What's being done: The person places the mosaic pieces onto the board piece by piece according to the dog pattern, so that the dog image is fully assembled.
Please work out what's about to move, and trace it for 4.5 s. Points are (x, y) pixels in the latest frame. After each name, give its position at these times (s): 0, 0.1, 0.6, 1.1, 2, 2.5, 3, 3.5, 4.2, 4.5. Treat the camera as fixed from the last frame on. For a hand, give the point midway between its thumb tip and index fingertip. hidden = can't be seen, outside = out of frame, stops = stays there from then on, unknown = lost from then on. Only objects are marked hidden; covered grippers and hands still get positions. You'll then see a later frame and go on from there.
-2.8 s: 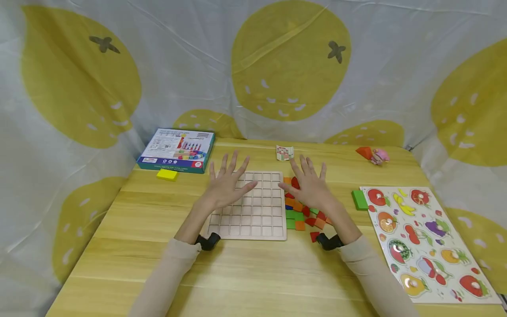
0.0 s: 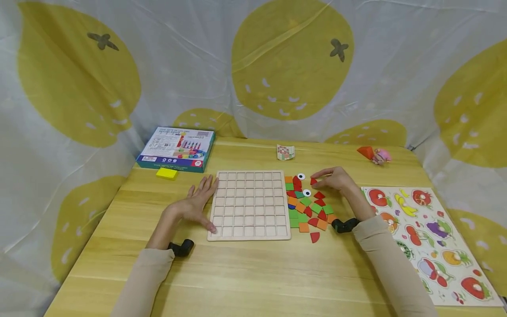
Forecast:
red quarter-circle tile: (314, 181) (311, 181) (304, 180) (306, 181) (245, 174) (248, 175) stops
right hand: (308, 182) (308, 182) (300, 181) (302, 183) (239, 175) (243, 177) (243, 176) (248, 173) (286, 177) (289, 176)

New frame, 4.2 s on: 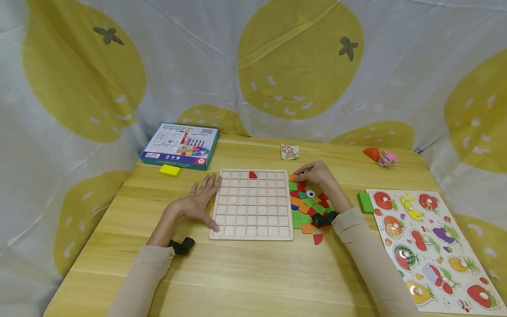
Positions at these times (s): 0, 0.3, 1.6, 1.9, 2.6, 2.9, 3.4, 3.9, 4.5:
orange square tile: (293, 178) (296, 178) (297, 174) (286, 168) (246, 175) stops
right hand: (289, 177) (292, 176) (294, 175) (281, 170) (241, 175) (241, 174) (238, 174) (291, 178) (293, 182)

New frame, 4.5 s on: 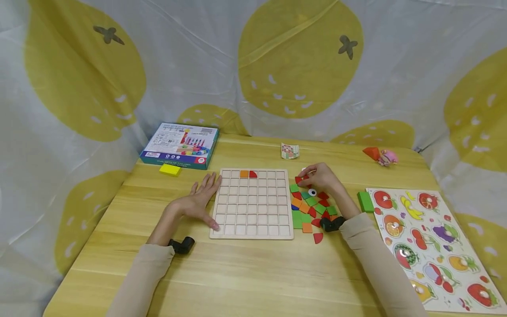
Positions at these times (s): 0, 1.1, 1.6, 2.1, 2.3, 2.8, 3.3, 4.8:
red quarter-circle tile: (299, 180) (295, 176) (295, 173) (242, 175) (236, 174) stops
red quarter-circle tile: (306, 180) (306, 180) (306, 180) (306, 180) (306, 180) (306, 180) (306, 180) (284, 173)
right hand: (293, 182) (290, 177) (289, 174) (238, 176) (231, 175) (230, 174) (279, 170) (280, 175)

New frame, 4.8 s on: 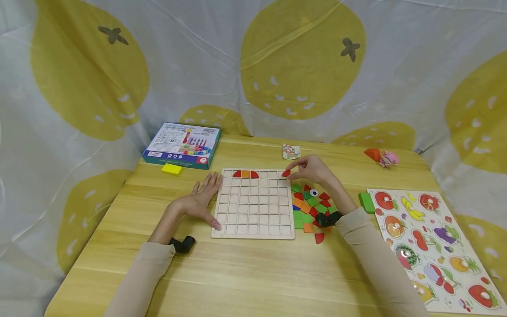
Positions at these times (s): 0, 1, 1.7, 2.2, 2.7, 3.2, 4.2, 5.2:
red quarter-circle tile: (286, 173) (227, 181) stops
round white eye tile: (306, 171) (306, 171) (305, 171) (304, 170) (303, 171) (264, 173) (235, 182) (236, 182)
right hand: (282, 175) (220, 181) (280, 168) (300, 173) (296, 173) (258, 174) (229, 180) (292, 185)

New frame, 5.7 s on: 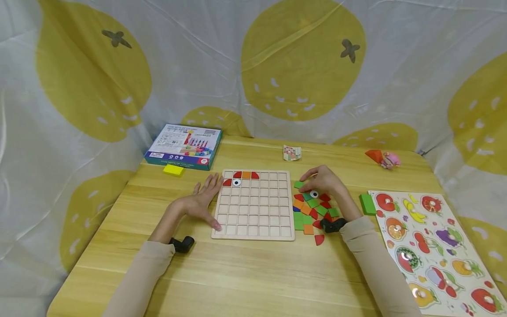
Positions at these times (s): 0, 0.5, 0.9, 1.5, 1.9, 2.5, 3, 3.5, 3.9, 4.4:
green square tile: (299, 185) (278, 182) (231, 190) (225, 190) stops
red quarter-circle tile: (299, 197) (299, 197) (299, 197) (299, 197) (299, 197) (298, 197) (297, 188) (297, 191) (296, 189) (299, 183)
right hand: (295, 186) (274, 183) (228, 192) (222, 191) (236, 192) (297, 199) (295, 188) (298, 190) (291, 191) (292, 185)

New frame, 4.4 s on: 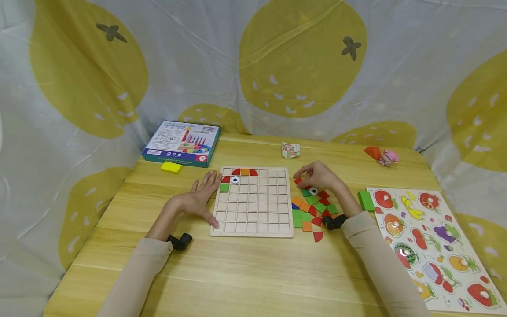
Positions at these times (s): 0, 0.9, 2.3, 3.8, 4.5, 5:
red quarter-circle tile: (298, 180) (261, 186) (222, 196) stops
right hand: (291, 182) (254, 188) (231, 188) (301, 176) (298, 178) (294, 178)

